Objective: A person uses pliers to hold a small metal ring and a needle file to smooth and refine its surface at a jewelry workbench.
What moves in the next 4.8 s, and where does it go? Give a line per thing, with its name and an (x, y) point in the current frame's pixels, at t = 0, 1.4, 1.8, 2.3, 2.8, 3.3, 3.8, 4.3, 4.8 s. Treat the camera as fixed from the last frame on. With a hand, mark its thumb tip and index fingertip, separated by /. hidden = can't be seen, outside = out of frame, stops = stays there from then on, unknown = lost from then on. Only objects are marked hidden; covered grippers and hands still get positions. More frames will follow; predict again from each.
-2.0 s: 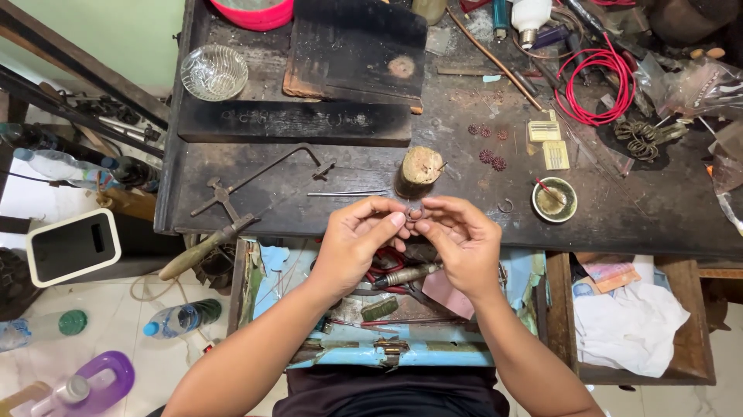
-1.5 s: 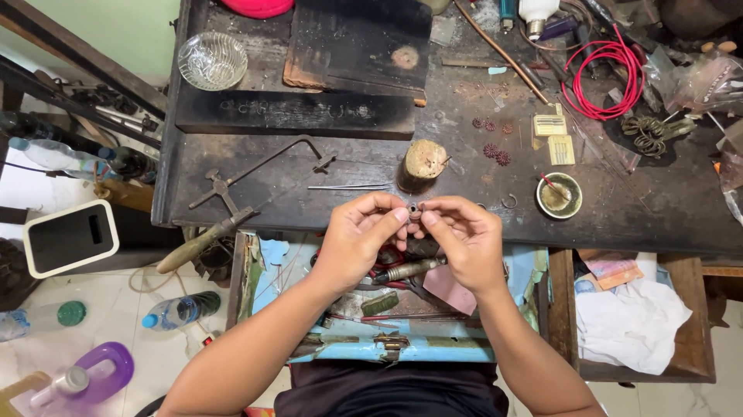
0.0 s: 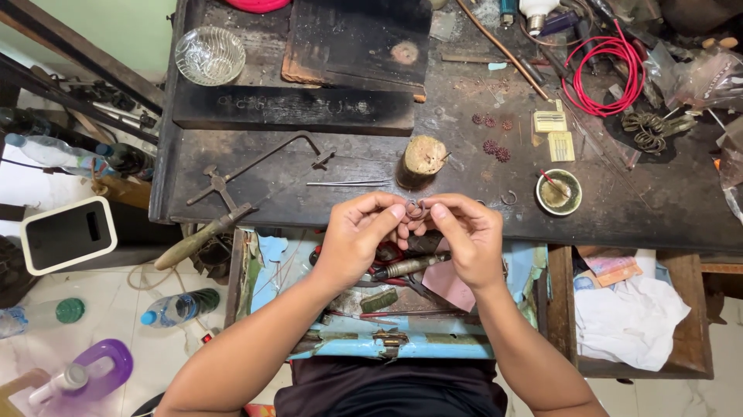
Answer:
small metal ring: (416, 211) (414, 212) (415, 212) (415, 213) (427, 230) (428, 235) (444, 202) (449, 195) (439, 199)
left hand: (401, 207)/(412, 206) (405, 210)/(411, 213) (406, 209)/(412, 213) (403, 209)/(411, 213) (423, 231)/(423, 228) (423, 234)/(426, 236) (381, 199)/(387, 189) (372, 267)/(372, 261) (380, 269)/(386, 265)
right hand: (438, 205)/(425, 202) (425, 211)/(425, 204) (426, 210)/(426, 205) (425, 210)/(425, 206) (429, 233)/(440, 233) (426, 235)/(438, 240) (437, 209)/(443, 187) (449, 205)/(453, 171) (437, 206)/(445, 192)

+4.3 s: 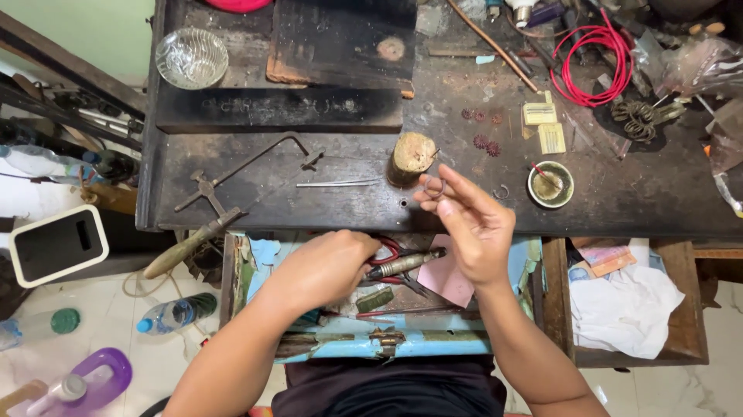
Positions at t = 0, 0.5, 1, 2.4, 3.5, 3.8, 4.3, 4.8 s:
small metal ring: (440, 192) (430, 197) (440, 195) (428, 201) (433, 200) (430, 203) (429, 207) (411, 218)
metal rotary tool handpiece: (402, 265) (402, 265) (414, 273) (446, 296) stops
left hand: (366, 267)/(366, 261) (374, 269)/(380, 264) (378, 268)/(387, 259) (402, 235)/(420, 245) (390, 226)/(409, 236) (391, 227)/(411, 236) (397, 228)/(415, 239) (399, 231)/(408, 241)
right hand: (440, 202)/(443, 167) (429, 204)/(436, 189) (432, 201)/(442, 175) (430, 217)/(435, 186) (422, 213)/(441, 186) (420, 219)/(440, 185) (426, 214)/(441, 191) (411, 227)/(424, 200)

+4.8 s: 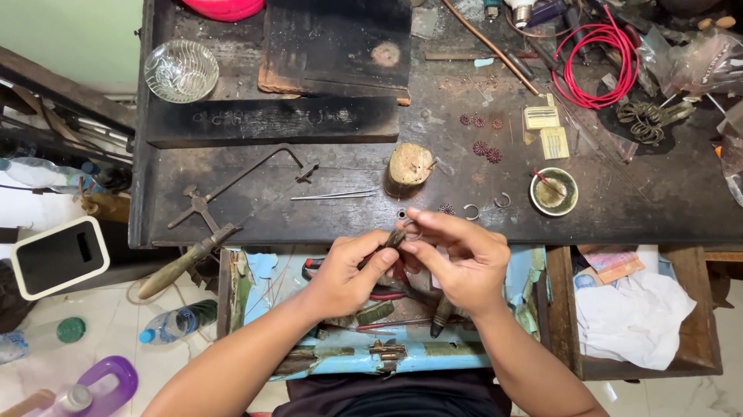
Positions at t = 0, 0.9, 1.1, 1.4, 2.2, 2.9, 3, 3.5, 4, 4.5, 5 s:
small metal ring: (407, 234) (408, 240) (410, 241) (411, 242) (411, 215) (402, 196) (403, 194) stops
red-handled pliers: (389, 249) (383, 250) (386, 250) (389, 249) (391, 218) (381, 200) stops
left hand: (396, 248)/(405, 258) (397, 246)/(392, 265) (397, 246)/(388, 260) (402, 247)/(392, 259) (401, 218)/(389, 247) (391, 200)/(378, 228) (388, 200)/(377, 227) (390, 205)/(384, 232) (387, 204)/(377, 231) (390, 200)/(377, 230) (389, 198)/(376, 229)
right hand: (408, 244)/(421, 216) (406, 259)/(426, 212) (409, 261)/(430, 213) (409, 260)/(429, 215) (401, 226)/(414, 202) (396, 208)/(418, 186) (400, 204)/(407, 197) (408, 194)/(409, 199) stops

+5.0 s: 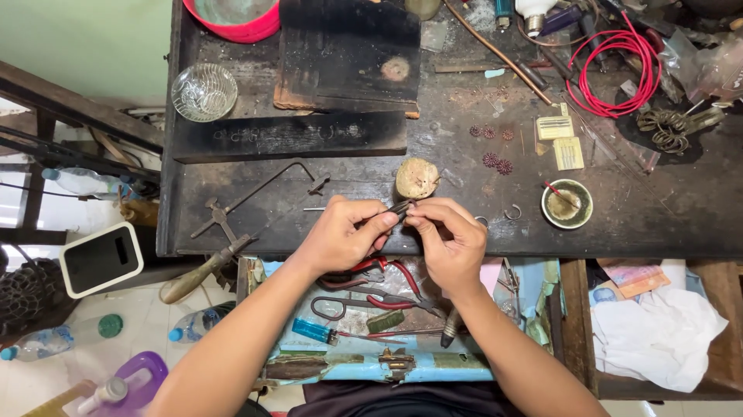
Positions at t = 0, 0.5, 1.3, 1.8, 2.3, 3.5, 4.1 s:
small metal ring: (410, 207) (410, 208) (418, 226) (410, 233) (400, 243) (403, 249) (409, 253)
red-handled pliers: (389, 217) (389, 218) (377, 239) (366, 247) (368, 247) (380, 256) (377, 250)
left hand: (394, 214)/(381, 244) (396, 215)/(383, 244) (381, 236)/(398, 242) (365, 244)/(385, 240) (361, 247)/(385, 245) (378, 263)/(391, 261) (374, 251)/(393, 255)
right hand: (411, 211)/(409, 217) (411, 211)/(409, 217) (419, 232)/(428, 209) (414, 238)/(404, 210) (409, 253)/(403, 218) (396, 255)/(404, 240) (403, 265)/(417, 226)

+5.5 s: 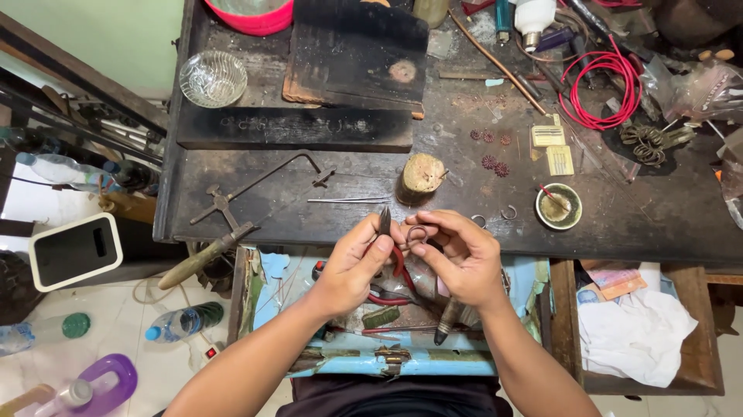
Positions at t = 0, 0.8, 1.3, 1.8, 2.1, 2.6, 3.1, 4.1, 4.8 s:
small metal ring: (417, 236) (416, 237) (416, 236) (415, 237) (416, 237) (425, 238) (427, 246) (422, 252) (422, 250)
red-handled pliers: (387, 236) (386, 237) (387, 237) (386, 237) (386, 237) (389, 245) (395, 257) stops
left hand: (388, 237)/(403, 242) (391, 235)/(408, 240) (388, 235)/(405, 240) (392, 236)/(409, 241) (392, 235)/(409, 241) (398, 240)/(414, 245) (408, 258)/(412, 270) (412, 259)/(408, 267) (414, 259)/(409, 264)
right hand: (413, 247)/(421, 216) (413, 248)/(419, 216) (413, 247)/(418, 214) (416, 247)/(420, 216) (418, 248)/(420, 217) (420, 248)/(422, 223) (420, 258)/(427, 231) (416, 265)/(424, 238) (415, 262)/(424, 236)

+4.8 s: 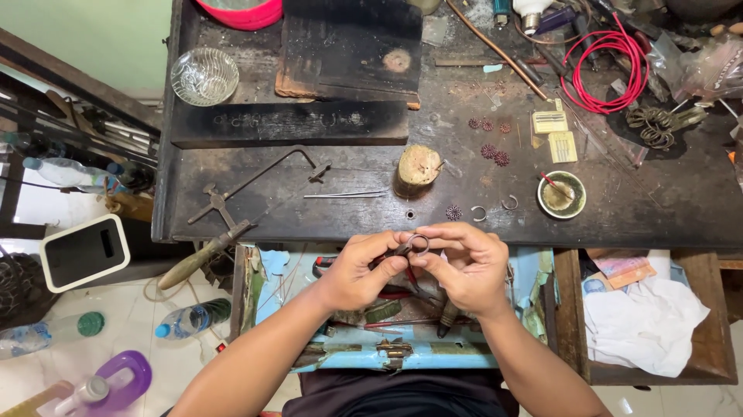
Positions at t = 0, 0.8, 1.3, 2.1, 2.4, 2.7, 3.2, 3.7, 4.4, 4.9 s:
small metal ring: (419, 244) (416, 235) (417, 235) (413, 199) (413, 197) (412, 196) (414, 194) (414, 194) (422, 203) (426, 191)
red-handled pliers: (391, 254) (394, 246) (393, 246) (393, 211) (392, 206) (392, 204) (393, 203) (393, 204) (398, 214) (391, 204)
left hand: (410, 254)/(405, 259) (413, 245)/(404, 257) (409, 244)/(400, 257) (403, 209)/(394, 236) (403, 203)/(390, 232) (402, 202)/(390, 231) (402, 201)/(393, 230) (402, 202)/(394, 230) (408, 218)/(407, 235) (386, 194)/(403, 211)
right hand: (412, 257)/(421, 230) (415, 247)/(423, 222) (414, 246)/(422, 221) (412, 211)/(424, 189) (415, 205)/(417, 197) (416, 198)/(416, 200) (416, 196)/(417, 200) (414, 196)/(416, 199) (422, 212)/(434, 189) (430, 199)/(432, 177)

